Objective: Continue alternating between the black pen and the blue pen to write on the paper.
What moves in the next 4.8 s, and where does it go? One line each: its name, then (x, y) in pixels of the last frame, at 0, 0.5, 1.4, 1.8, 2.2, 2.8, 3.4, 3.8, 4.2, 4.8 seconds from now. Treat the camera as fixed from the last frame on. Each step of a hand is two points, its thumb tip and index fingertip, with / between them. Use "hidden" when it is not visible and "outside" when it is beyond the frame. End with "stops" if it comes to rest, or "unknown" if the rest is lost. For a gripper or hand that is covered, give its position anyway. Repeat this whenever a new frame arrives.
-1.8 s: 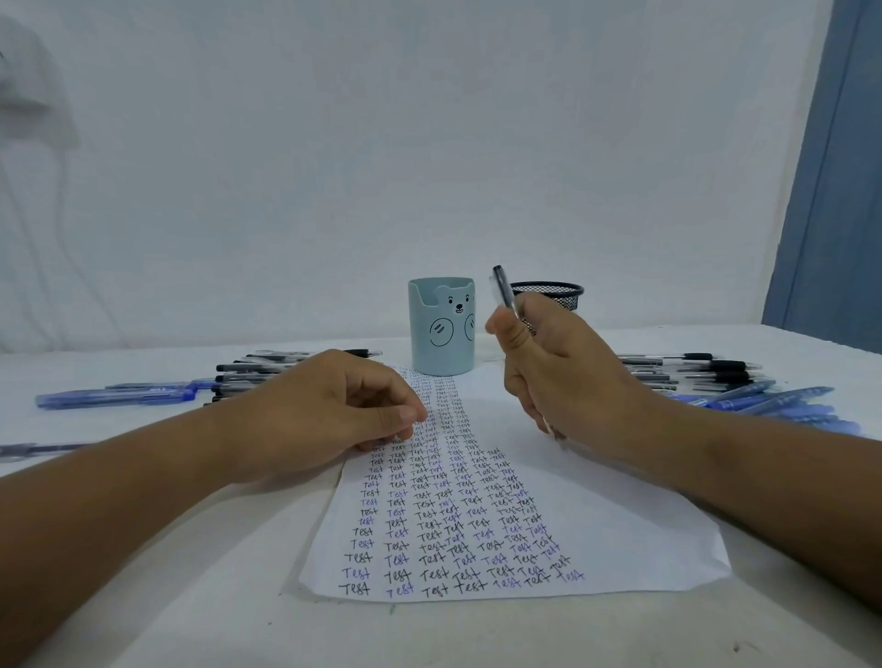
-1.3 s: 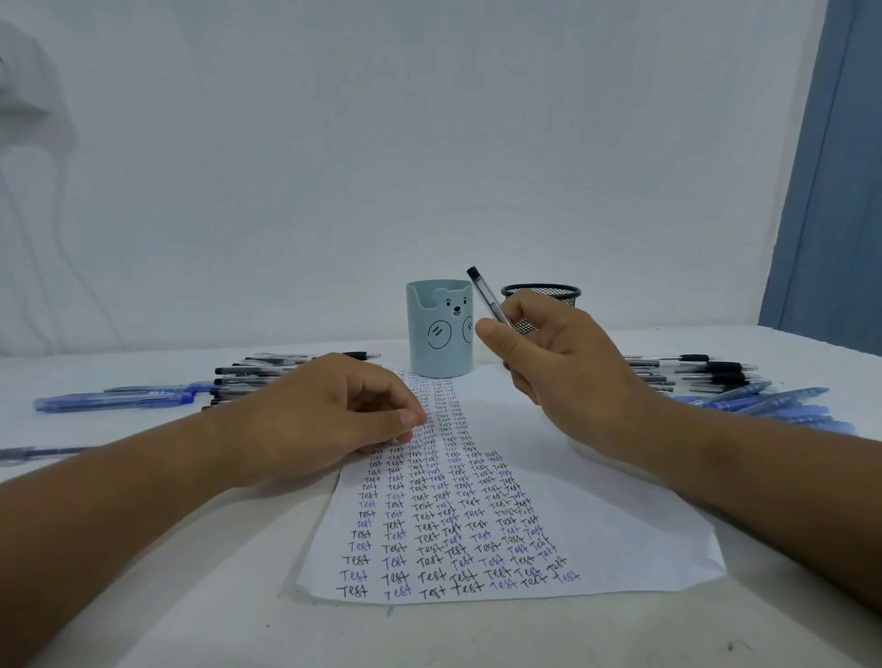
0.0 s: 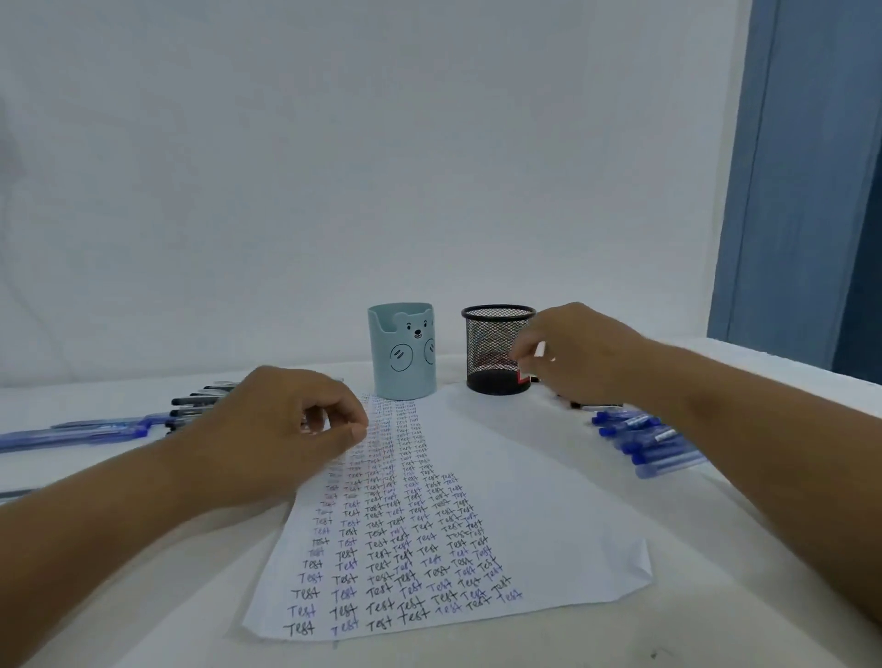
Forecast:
blue retractable pen: (72, 435) (95, 391) (133, 322) (268, 373) (429, 356) (464, 394) (467, 392) (468, 391) (469, 392) (473, 362)
left hand: (364, 429)/(368, 436) (109, 404)/(141, 405) (127, 280)/(141, 286) (240, 313)/(246, 329) (326, 329)/(362, 351) (396, 469)/(403, 459) stops
right hand: (526, 356)/(517, 362) (305, 488)/(293, 479) (344, 432)/(324, 423) (356, 431)/(350, 408) (422, 409)/(427, 425) (423, 440)/(459, 441) (430, 436)/(466, 433) (429, 433)/(469, 430) (432, 432)/(470, 429) (459, 325)/(450, 352)

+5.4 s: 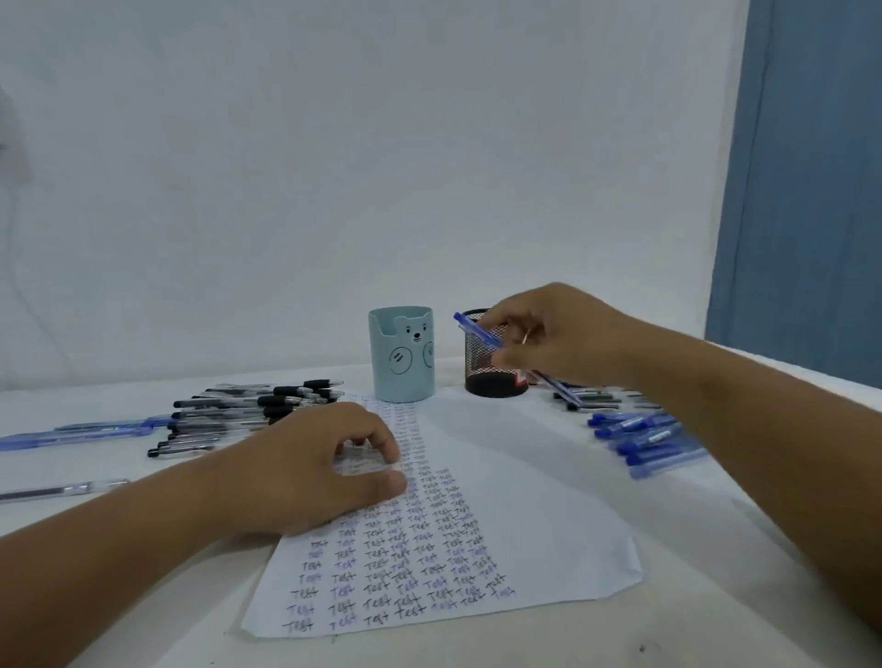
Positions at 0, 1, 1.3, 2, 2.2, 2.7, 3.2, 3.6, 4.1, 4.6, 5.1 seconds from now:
black retractable pen: hidden hidden (239, 439) (335, 410) (384, 390) (388, 383) (441, 370) (475, 382) stops
left hand: (408, 477)/(405, 459) (294, 418)/(315, 411) (252, 451)/(262, 442) (358, 396)/(371, 389) (326, 371)/(343, 381) (306, 360)/(358, 378) (325, 337)/(361, 360) (368, 465)/(382, 429) stops
right hand: (490, 359)/(480, 346) (400, 444)/(379, 434) (397, 452)/(378, 441) (393, 409)/(385, 401) (430, 380)/(430, 394) (431, 394)/(428, 410) (435, 406)/(441, 415) (427, 428)/(459, 428) (429, 430)/(458, 431) (436, 427)/(466, 425) (438, 422)/(472, 420)

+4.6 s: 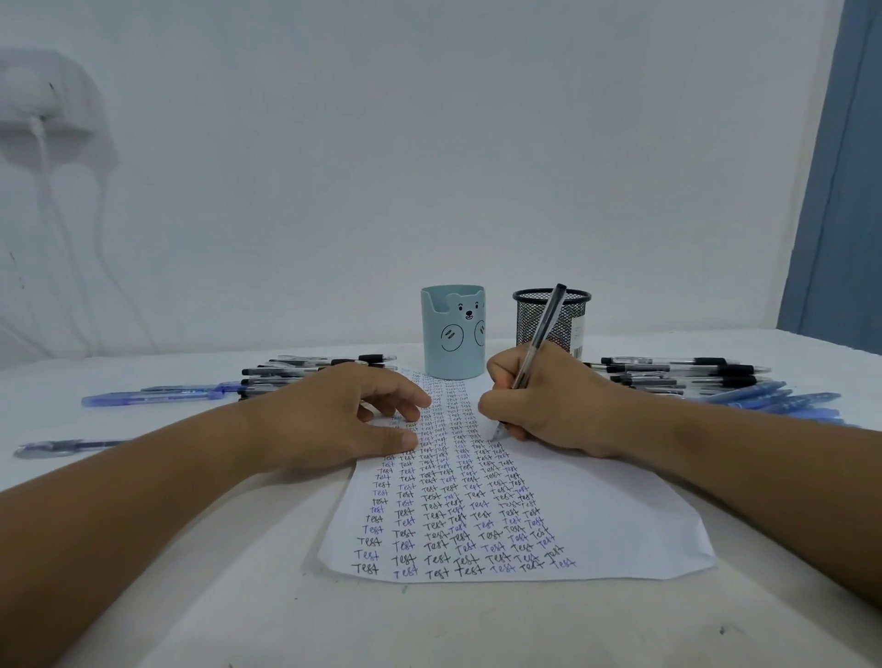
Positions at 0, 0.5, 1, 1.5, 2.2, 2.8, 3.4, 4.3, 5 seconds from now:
black retractable pen: (529, 361) (531, 359) (546, 347) (523, 342) (673, 350) hidden hidden hidden hidden
translucent blue stick pen: (153, 398) (153, 398) (153, 398) (153, 398) (153, 398) (153, 398) (172, 359) (208, 288) (493, 335)
left hand: (419, 437)/(433, 401) (417, 437)/(433, 402) (420, 437)/(435, 401) (422, 434)/(434, 403) (425, 428)/(437, 406) (422, 423)/(435, 402) (180, 381)/(211, 374) (208, 271)/(224, 286) (442, 385)/(448, 383)
right hand: (487, 403)/(519, 402) (489, 399)/(525, 397) (490, 314)/(524, 379) (508, 319)/(505, 354) (641, 352)/(628, 353) (604, 357)/(582, 356) (372, 463)/(355, 454) (380, 422)/(362, 403) (446, 373)/(457, 370)

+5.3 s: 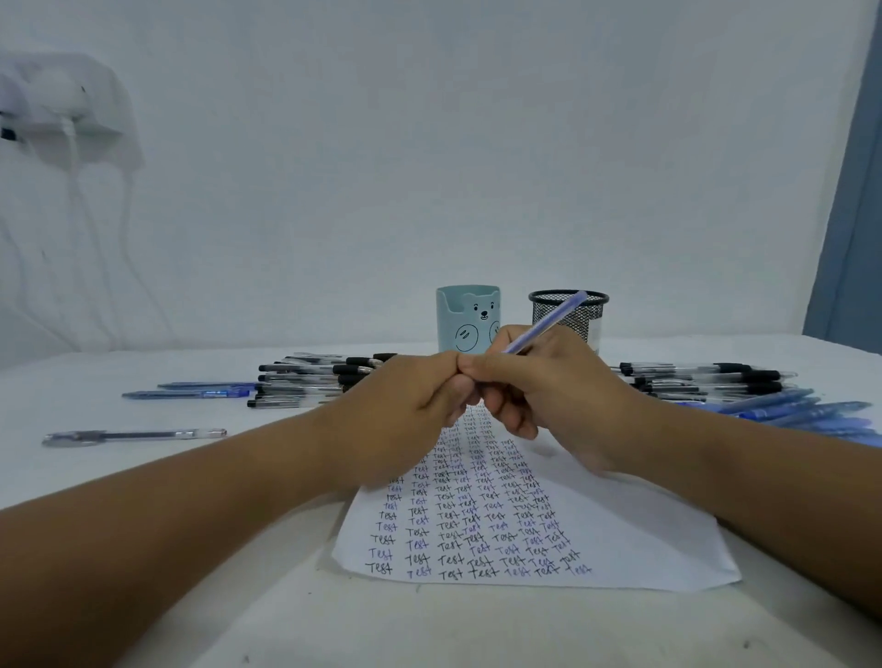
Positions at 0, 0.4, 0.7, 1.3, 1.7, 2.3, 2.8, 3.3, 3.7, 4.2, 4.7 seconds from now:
translucent blue stick pen: (518, 346) (525, 327) (625, 264) (545, 361) (540, 366) (545, 365) (545, 363) (558, 354) (540, 355) (548, 348) (742, 334)
blue pen cap: (461, 391) (466, 378) (402, 375) (429, 408) (423, 410) (422, 411) (420, 413) (426, 400) (443, 399) (477, 384) hidden
left hand: (470, 379)/(474, 409) (480, 354)/(470, 391) (400, 360)/(396, 395) (440, 411)/(443, 415) (439, 413)/(442, 417) (439, 415)/(441, 418) (439, 419)/(442, 418) (446, 408)/(446, 401) (465, 415)/(461, 396) (492, 404)/(488, 383) (470, 408)/(471, 370)
right hand: (461, 363)/(490, 387) (475, 338)/(510, 356) (564, 283)/(600, 298) (492, 401)/(527, 407) (489, 407)/(524, 416) (496, 406)/(529, 411) (497, 401)/(533, 406) (484, 369)/(520, 396) (488, 314)/(479, 382) (489, 323)/(499, 353) (647, 343)/(641, 351)

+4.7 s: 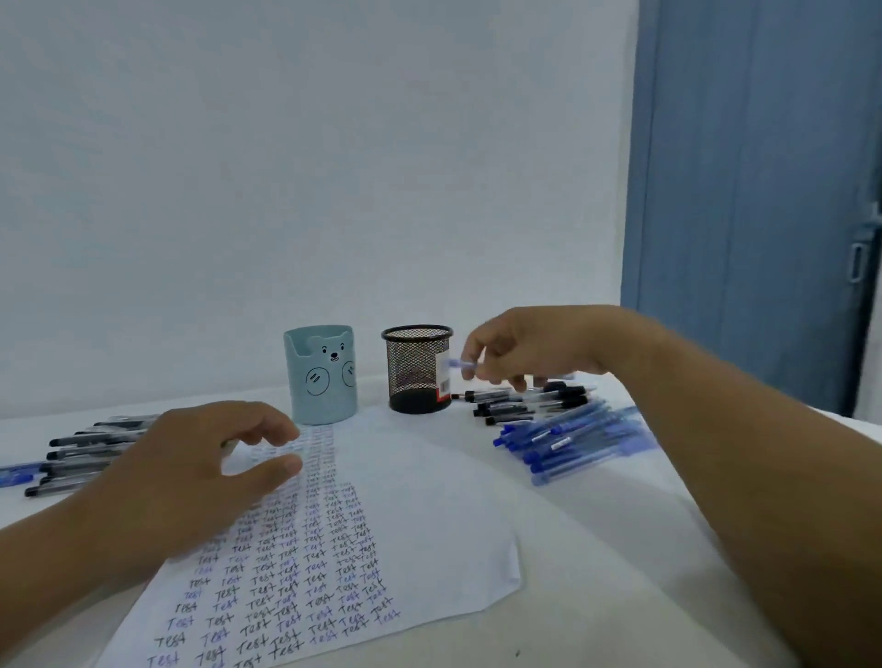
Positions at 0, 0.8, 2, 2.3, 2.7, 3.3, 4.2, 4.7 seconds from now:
black retractable pen: hidden hidden (128, 449) (165, 377) (321, 297) (354, 327) (400, 368) (390, 381)
left hand: (299, 461)/(304, 420) (90, 453)/(103, 456) (45, 424)/(42, 436) (111, 309)/(116, 292) (192, 399)/(199, 369) (226, 424)/(238, 407) (233, 426)/(230, 391) (228, 420)/(232, 388)
right hand: (475, 374)/(472, 381) (278, 469)/(262, 479) (175, 459)/(159, 428) (185, 415)/(173, 408) (310, 319)/(288, 301) (292, 365)/(371, 409) (370, 311)/(359, 354) (390, 288)/(347, 342)

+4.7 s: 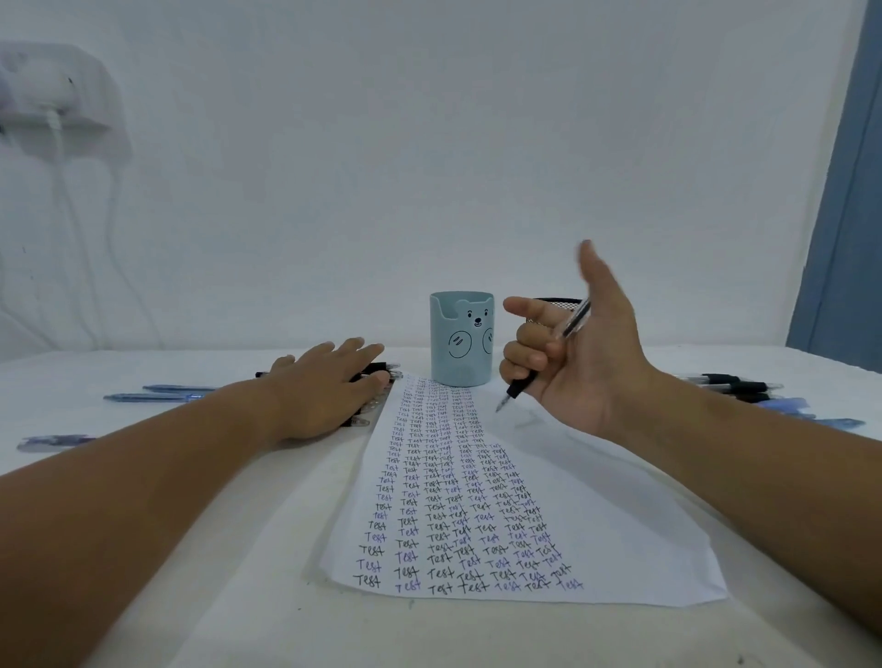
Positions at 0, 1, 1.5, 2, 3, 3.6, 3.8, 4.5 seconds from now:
black retractable pen: (550, 350) (529, 364) (531, 365) (530, 363) (544, 350) (533, 340) (561, 355) (694, 372)
left hand: (383, 372)/(381, 343) (457, 426)/(458, 413) (457, 427)/(458, 412) (453, 428)/(458, 412) (454, 424)/(457, 408) (454, 421)/(458, 405) (453, 419)/(456, 406) (444, 422)/(453, 406)
right hand: (560, 251)/(507, 306) (476, 411)/(508, 422) (481, 410)/(514, 418) (480, 409)/(521, 408) (515, 321)/(523, 348) (513, 329)/(523, 346) (549, 356)/(534, 349) (696, 371)/(660, 370)

